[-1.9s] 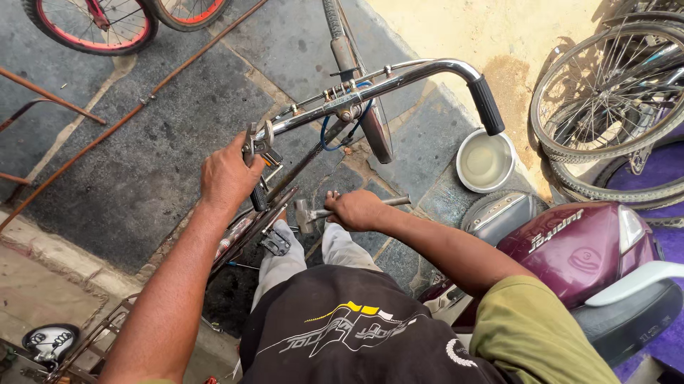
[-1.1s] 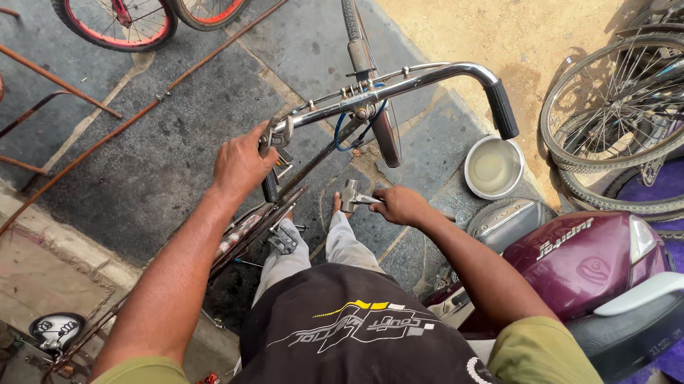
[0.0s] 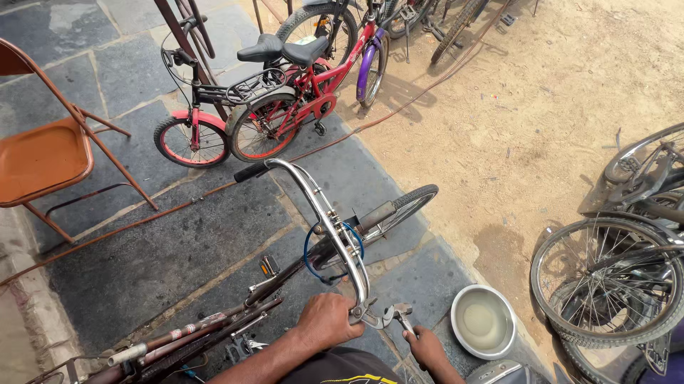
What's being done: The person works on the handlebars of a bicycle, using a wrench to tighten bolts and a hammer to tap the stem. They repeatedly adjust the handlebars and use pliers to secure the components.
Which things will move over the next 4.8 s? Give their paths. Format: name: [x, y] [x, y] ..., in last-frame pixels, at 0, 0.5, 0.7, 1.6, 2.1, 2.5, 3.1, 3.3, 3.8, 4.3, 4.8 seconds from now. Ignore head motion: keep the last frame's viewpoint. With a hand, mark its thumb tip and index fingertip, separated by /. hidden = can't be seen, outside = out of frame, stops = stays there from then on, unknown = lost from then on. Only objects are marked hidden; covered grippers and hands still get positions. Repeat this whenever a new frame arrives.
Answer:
maroon bicycle with chrome handlebars: [273, 286] [255, 304] [243, 309] [243, 309] [249, 303] [250, 306] [250, 301] [252, 304] [246, 306] [231, 315] [234, 308]
metal hammer: [406, 323] [420, 288] [424, 272] [379, 199] [365, 208] [365, 218] [368, 214] [377, 206] [372, 214] [371, 220] [370, 212]
adjustable metal pliers: [366, 314] [304, 287] [279, 271] [300, 261] [291, 271] [301, 274] [340, 269] [322, 277] [317, 274] [310, 273] [309, 272]
left hand: [361, 325]/[349, 315] [314, 294]/[303, 293] [291, 261]/[292, 253] [316, 255]/[312, 262] [299, 269]/[290, 272] [313, 272]/[308, 277] [347, 266]/[323, 271] [332, 275]/[310, 273] [328, 269]/[306, 267] [323, 267]/[300, 265] [319, 267]/[296, 266]
right hand: [404, 330]/[410, 330] [420, 294]/[426, 302] [426, 272]/[432, 277] [386, 206]/[380, 201] [376, 218]/[370, 209] [371, 228]/[367, 219] [376, 224]/[369, 213] [383, 214]/[377, 204] [377, 225]/[373, 214] [375, 231]/[374, 217] [372, 223]/[372, 210]

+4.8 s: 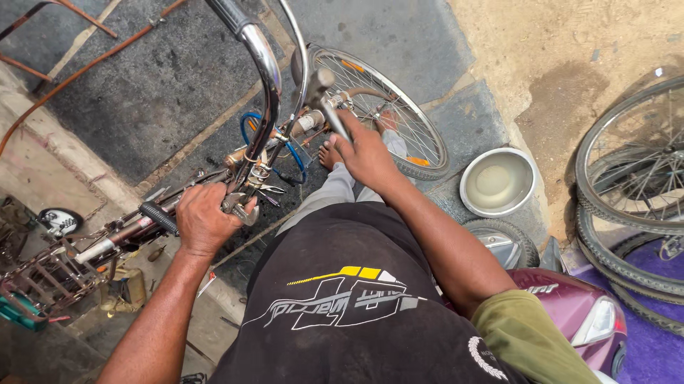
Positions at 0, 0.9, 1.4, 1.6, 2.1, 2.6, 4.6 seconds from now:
maroon bicycle with chrome handlebars: [214, 179] [224, 175] [247, 156] stops
metal hammer: [332, 115] [442, 112] [408, 153] [387, 174] [321, 236] [258, 272] [177, 288]
adjustable metal pliers: [240, 209] [250, 196] [242, 253] [232, 305] [303, 367] [325, 369] hidden
left hand: [255, 201]/[223, 201] [277, 196]/[255, 202] [239, 243]/[232, 248] [224, 299]/[230, 304] [309, 368]/[315, 368] [326, 371]/[336, 366] [255, 352]/[263, 346]
right hand: [332, 137]/[337, 110] [431, 118]/[433, 106] [425, 161]/[412, 144] [416, 184]/[400, 163] [344, 224]/[346, 221] [272, 254]/[277, 256] [160, 258]/[153, 257]

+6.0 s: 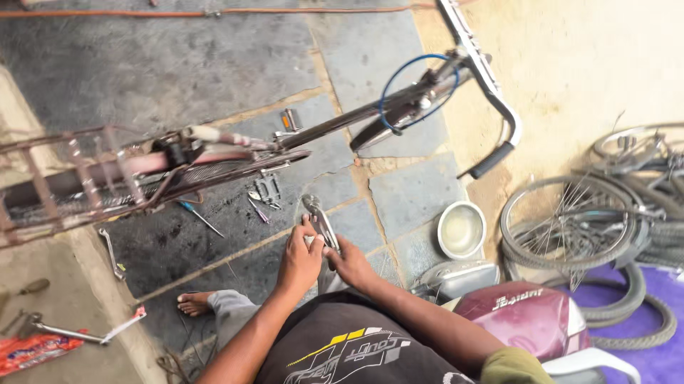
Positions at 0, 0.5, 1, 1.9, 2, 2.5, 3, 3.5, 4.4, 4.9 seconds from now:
maroon bicycle with chrome handlebars: [283, 144] [283, 144] [283, 144] [283, 144] [283, 144] [283, 144] [283, 144] [283, 144] [372, 103] [396, 98]
adjustable metal pliers: [323, 226] [385, 206] [381, 184] [414, 150] [419, 139] [423, 123] [415, 119] [415, 123] [406, 117] [422, 134]
thin metal pin: hidden [381, 168] [381, 154] hidden hidden hidden hidden hidden hidden hidden
left hand: [316, 233]/[308, 231] [378, 170]/[380, 165] [386, 158]/[388, 152] [414, 138]/[410, 131] [420, 127]/[413, 121] [419, 110]/[413, 104] [414, 103]/[409, 97] [415, 101]/[411, 98] [530, 148]/[509, 147] [471, 179]/[457, 172]
right hand: [324, 252]/[327, 241] [383, 227]/[376, 207] [380, 203]/[371, 182] [407, 170]/[402, 154] [412, 159]/[408, 143] [413, 142]/[408, 123] [404, 137]/[393, 112] [402, 134]/[391, 120] [404, 119]/[385, 134] [411, 130]/[411, 150]

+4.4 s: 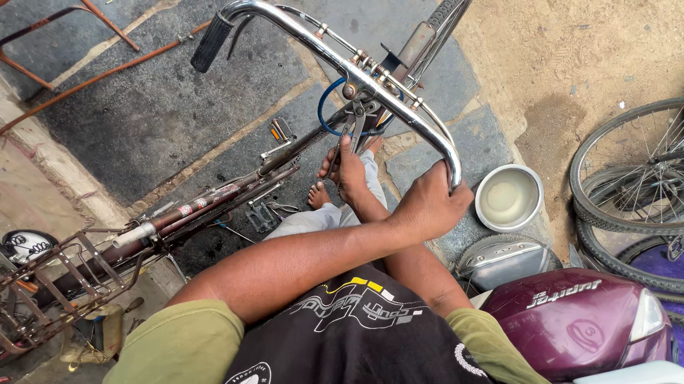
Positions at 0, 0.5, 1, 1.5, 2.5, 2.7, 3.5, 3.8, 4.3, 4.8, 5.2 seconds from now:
maroon bicycle with chrome handlebars: [273, 162] [305, 143] [318, 124] [330, 156] [330, 156] [330, 156] [313, 148] [327, 143] [308, 143] [299, 142] [297, 143]
adjustable metal pliers: [352, 133] [372, 152] [368, 128] [377, 138] [366, 141] [368, 141] [339, 131] [372, 140] [380, 138] [365, 131] [367, 132]
thin metal pin: hidden hidden hidden hidden [337, 169] [318, 148] [228, 52] [232, 44] [233, 42] [228, 40] [233, 50]
left hand: [470, 188]/[450, 182] [395, 237]/[382, 225] [497, 179]/[469, 174] [370, 129]/[359, 119] [324, 174]/[318, 175] [330, 135]/[325, 140] [215, 60]/[216, 73] [220, 54]/[220, 66] [217, 51]/[217, 64] [216, 50]/[215, 62] [219, 60]/[219, 72]
right hand: [348, 138]/[332, 159] [355, 153]/[361, 175] [359, 144]/[356, 166] [371, 156]/[366, 169] [356, 161]/[347, 144] [358, 162]/[359, 138] [323, 133]/[315, 147] [364, 155]/[350, 152] [378, 157]/[368, 136] [354, 141]/[347, 158] [357, 149]/[355, 134]

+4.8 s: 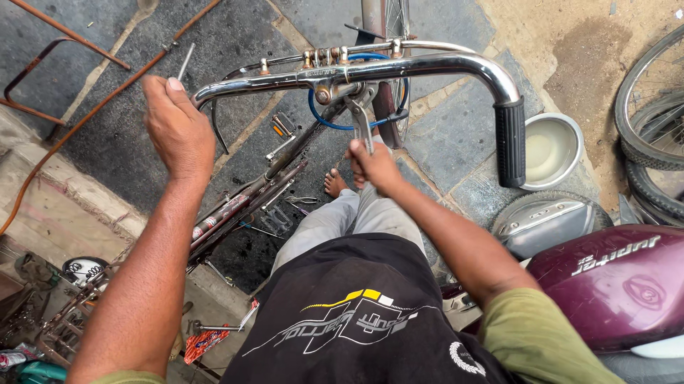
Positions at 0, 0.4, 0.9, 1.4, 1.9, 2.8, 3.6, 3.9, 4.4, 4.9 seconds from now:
maroon bicycle with chrome handlebars: [278, 169] [276, 170] [274, 171] [273, 170] [272, 173] [266, 174] [268, 178] [274, 176] [267, 183] [258, 178]
adjustable metal pliers: [361, 125] [363, 126] [387, 122] [337, 123] [389, 131] [384, 125] [439, 149] [601, 98] [476, 216] [454, 217]
thin metal pin: [185, 64] [192, 74] [196, 69] [192, 76] [200, 73] [194, 67] [171, 100] [193, 126] [173, 21] outside
left hand: [174, 79]/[178, 91] [179, 90]/[184, 101] [182, 87]/[186, 97] [181, 94]/[186, 104] [186, 86]/[187, 94] [182, 84]/[185, 93] [163, 119]/[173, 126] [185, 145]/[199, 152] [151, 37]/[164, 54] outside/[156, 13]
right hand: [351, 138]/[347, 156] [354, 147]/[351, 129] [380, 130]/[382, 149] [322, 125]/[319, 144] [382, 140]/[366, 143] [368, 142]/[392, 155] [427, 165]/[421, 162] [556, 124]/[537, 129] [443, 222]/[438, 225] [420, 225]/[415, 227]

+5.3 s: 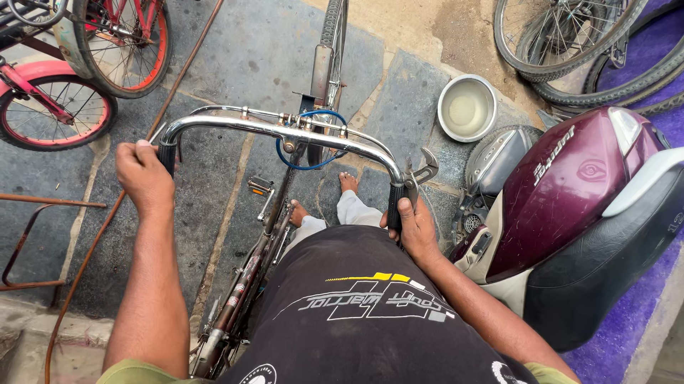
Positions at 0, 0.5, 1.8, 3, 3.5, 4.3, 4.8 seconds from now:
maroon bicycle with chrome handlebars: [273, 219] [301, 202] [326, 202] [319, 202] [300, 234] [306, 243] [311, 237]
adjustable metal pliers: [414, 183] [413, 160] [325, 157] [314, 165] [362, 179] [385, 202] [392, 205]
left hand: [133, 142]/[142, 150] [364, 182]/[355, 179] [435, 108]/[423, 116] [436, 129]/[425, 134] [427, 171]/[415, 170] [404, 236]/[389, 243] [404, 238]/[388, 235]
right hand: [402, 197]/[396, 205] [415, 181]/[406, 175] [330, 169]/[335, 188] [312, 181]/[318, 195] [370, 202]/[362, 194] [387, 213]/[386, 212] [395, 218]/[397, 219]

